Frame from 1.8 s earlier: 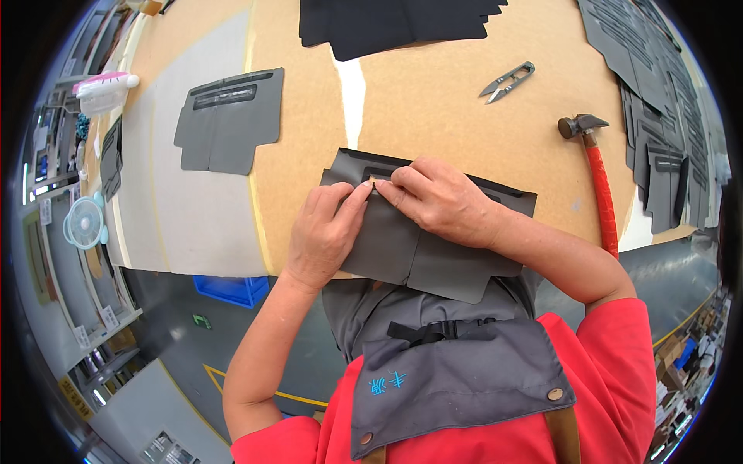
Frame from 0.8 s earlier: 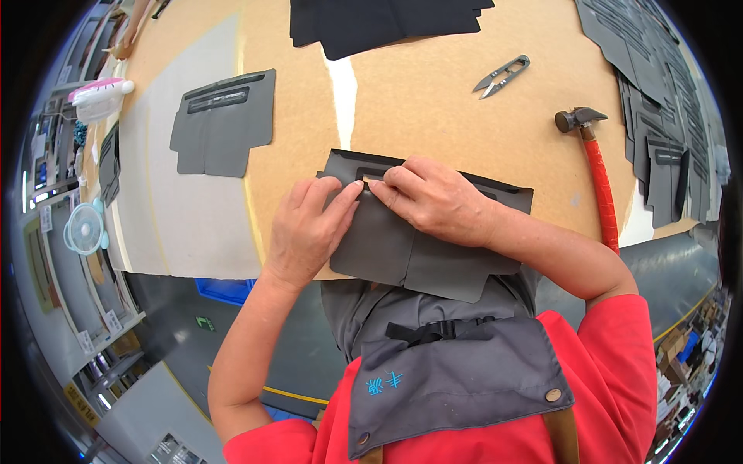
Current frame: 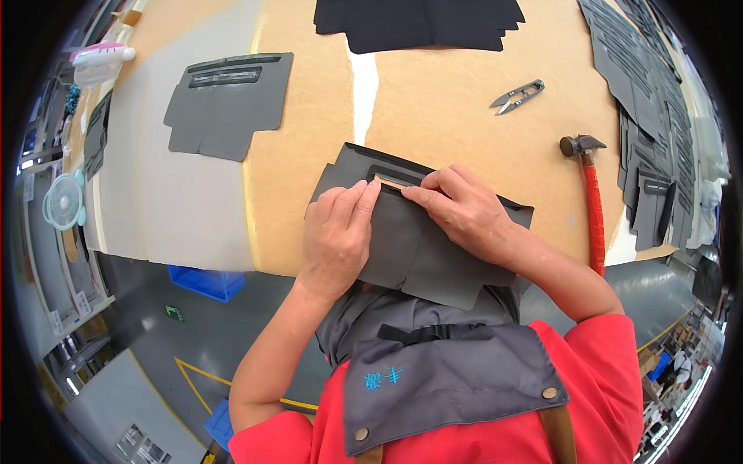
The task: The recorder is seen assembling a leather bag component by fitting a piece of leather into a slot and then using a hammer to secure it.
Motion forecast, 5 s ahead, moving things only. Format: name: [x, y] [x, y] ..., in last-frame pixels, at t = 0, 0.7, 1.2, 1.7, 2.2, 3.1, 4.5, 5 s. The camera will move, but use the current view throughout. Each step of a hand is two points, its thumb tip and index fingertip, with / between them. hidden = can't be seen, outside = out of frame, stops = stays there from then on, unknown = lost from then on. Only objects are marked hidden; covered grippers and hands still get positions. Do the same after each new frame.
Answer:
grey leather panel with black reverse and open slot: [420, 230] [422, 233] [424, 239] [422, 243] [421, 244] [420, 245] [403, 239] [404, 239]
left hand: [359, 214]/[379, 182] [374, 221]/[393, 192] [394, 235]/[409, 201] [398, 242]/[421, 210] [408, 248]/[427, 218] [409, 253]/[435, 225] [424, 263]/[450, 231] [433, 271]/[459, 239]
right hand: [433, 209]/[410, 188] [444, 216]/[430, 199] [451, 220]/[442, 207] [460, 231]/[441, 213] [462, 236]/[447, 219] [473, 244]/[457, 228] [485, 246]/[474, 237] [492, 250]/[479, 236]

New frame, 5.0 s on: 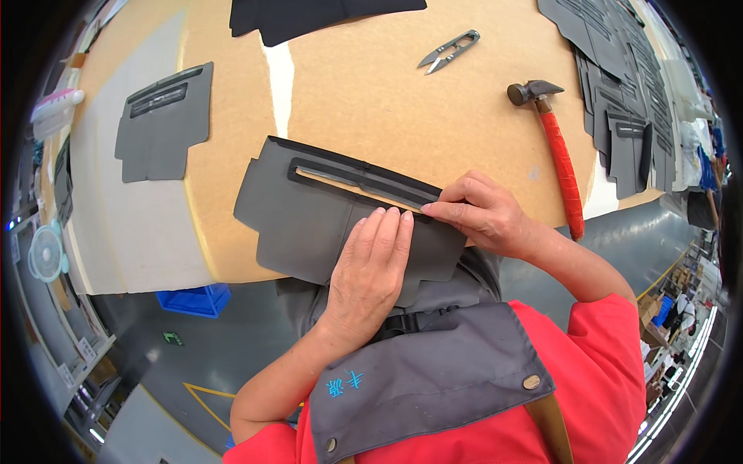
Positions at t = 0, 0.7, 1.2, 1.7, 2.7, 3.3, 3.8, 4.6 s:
grey leather panel with black reverse and open slot: [351, 225] [351, 226] [336, 212] [286, 170] [347, 158] [353, 157] [355, 158] [354, 166]
left hand: [389, 253]/[409, 215] [390, 254]/[409, 214] [341, 242]/[366, 219] [282, 128]/[293, 108] [272, 204]/[264, 203] [288, 212]/[278, 214] [283, 212]/[275, 211] [283, 225]/[283, 208]
right hand: [451, 220]/[430, 208] [460, 231]/[433, 217] [434, 232]/[422, 221] [354, 209]/[346, 188] [320, 208]/[318, 195] [326, 210]/[315, 205] [338, 223]/[301, 209] [328, 223]/[303, 206]

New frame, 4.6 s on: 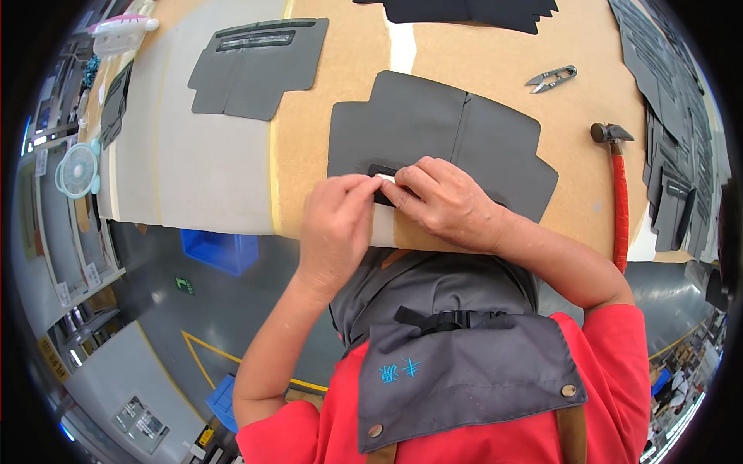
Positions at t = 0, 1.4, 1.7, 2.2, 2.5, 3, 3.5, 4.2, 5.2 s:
left hand: [364, 193]/[371, 177] [372, 216]/[389, 187] [377, 221]/[393, 191] [379, 222]/[397, 191] [386, 225]/[403, 195] [378, 231]/[412, 199] [400, 236]/[421, 207] stops
right hand: [410, 203]/[392, 180] [439, 209]/[413, 191] [438, 210]/[417, 193] [444, 211]/[431, 198] [447, 217]/[441, 201] [457, 222]/[443, 205] [460, 229]/[438, 206] [462, 232]/[439, 207] [467, 228]/[446, 208]

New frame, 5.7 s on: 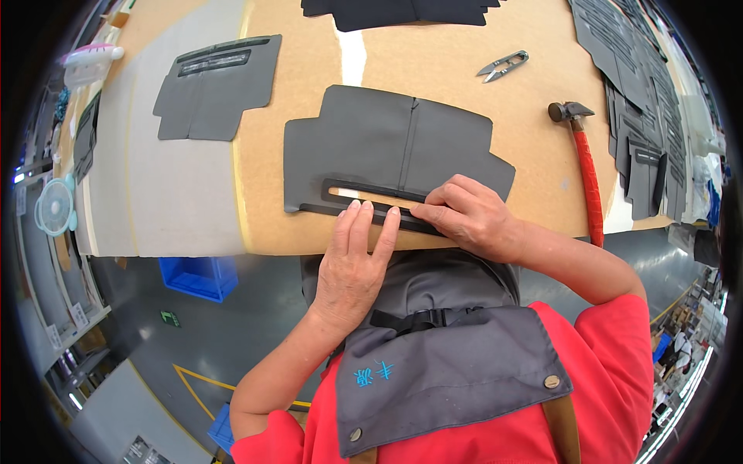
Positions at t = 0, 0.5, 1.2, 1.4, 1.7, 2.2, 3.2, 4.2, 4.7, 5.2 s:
grey leather panel with black reverse and open slot: [405, 158] [402, 158] [400, 159] [399, 159] [399, 160] [398, 162] [398, 165] [390, 152] [397, 146] [404, 147]
red-handled hammer: [586, 162] [586, 162] [586, 162] [586, 162] [586, 162] [586, 162] [586, 162] [583, 158] [524, 228] [478, 213]
left hand: [371, 244]/[392, 209] [369, 246]/[399, 212] [395, 250]/[408, 214] [402, 250]/[413, 215] [405, 253]/[421, 217] [407, 256]/[428, 222] [417, 262]/[436, 226] [421, 244]/[445, 206] [397, 240]/[400, 208] [407, 237]/[403, 207]
right hand: [440, 225]/[419, 209] [444, 229]/[422, 213] [454, 228]/[435, 214] [456, 224]/[441, 213] [462, 221]/[448, 211] [469, 228]/[453, 222] [480, 241]/[458, 227] [577, 168]/[594, 151] [525, 234]/[521, 200] [497, 216]/[466, 187]

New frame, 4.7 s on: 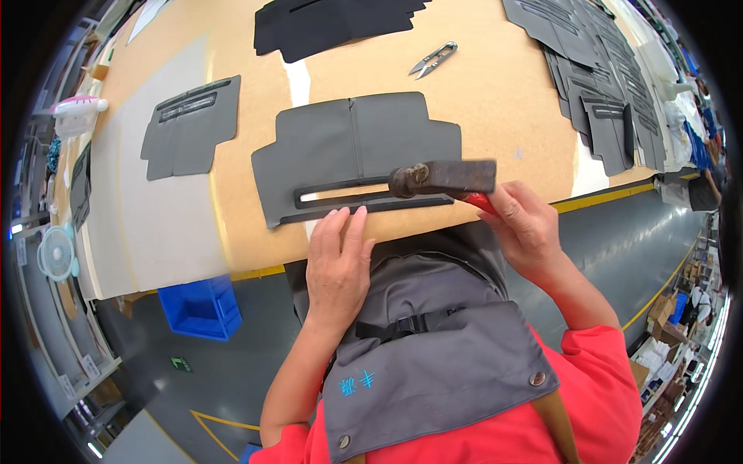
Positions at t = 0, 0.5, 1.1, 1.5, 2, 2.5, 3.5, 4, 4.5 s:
grey leather panel with black reverse and open slot: [358, 158] [363, 158] [360, 152] [357, 148] [359, 159] [343, 68] [331, 26] stops
grey leather panel with glued slit: [189, 130] [189, 130] [189, 130] [189, 130] [189, 130] [189, 130] [328, 202] [386, 197] [374, 188]
red-handled hammer: [478, 200] [426, 196] [407, 185] [429, 169] [527, 124] stops
left hand: [367, 241]/[362, 209] [377, 237]/[366, 209] [380, 237]/[368, 208] [380, 237]/[368, 206] [323, 257]/[311, 222] [238, 53]/[236, 67] [363, 226]/[343, 189] [347, 183]/[333, 151] [340, 183]/[322, 150]
right hand: [488, 209]/[468, 173] [454, 197]/[411, 172] [438, 193]/[396, 163] [448, 183]/[412, 152] [449, 200]/[435, 165] [397, 2]/[390, 0] [404, 158]/[406, 136] [355, 144]/[360, 135] [350, 142]/[338, 133]

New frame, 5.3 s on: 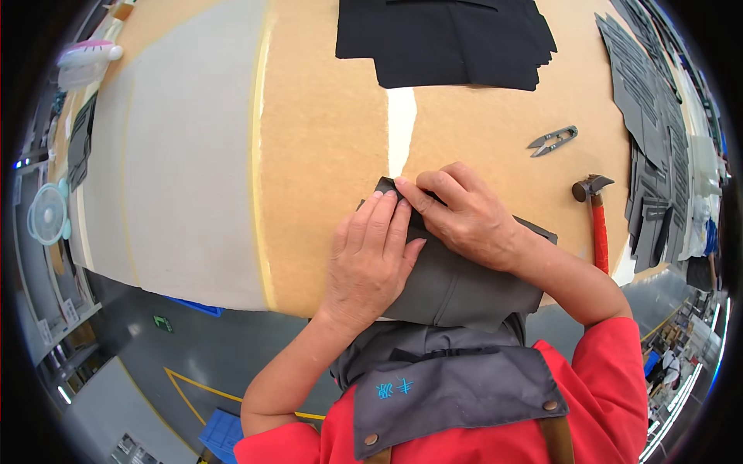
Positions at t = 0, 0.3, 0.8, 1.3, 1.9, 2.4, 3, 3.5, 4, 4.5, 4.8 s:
grey leather panel with glued slit: [450, 261] [444, 264] [444, 268] [438, 270] [430, 273] [428, 275] [426, 275] [426, 280] [429, 280] [441, 278] [451, 280]
left hand: [415, 240]/[404, 201] [400, 230]/[385, 186] [400, 217]/[388, 178] [408, 222]/[399, 185] [424, 229]/[412, 190] [433, 236]/[426, 197] [438, 242]/[436, 203] [450, 248]/[450, 210] [468, 261]/[462, 218] [480, 267]/[488, 229] [409, 211]/[404, 180]
right hand: [429, 214]/[405, 179] [427, 198]/[406, 170] [437, 203]/[414, 181] [443, 205]/[426, 189] [451, 211]/[439, 191] [458, 221]/[446, 198] [470, 227]/[451, 212] [478, 232]/[463, 217] [490, 240]/[482, 224] [512, 253]/[499, 236] [489, 197]/[482, 189]

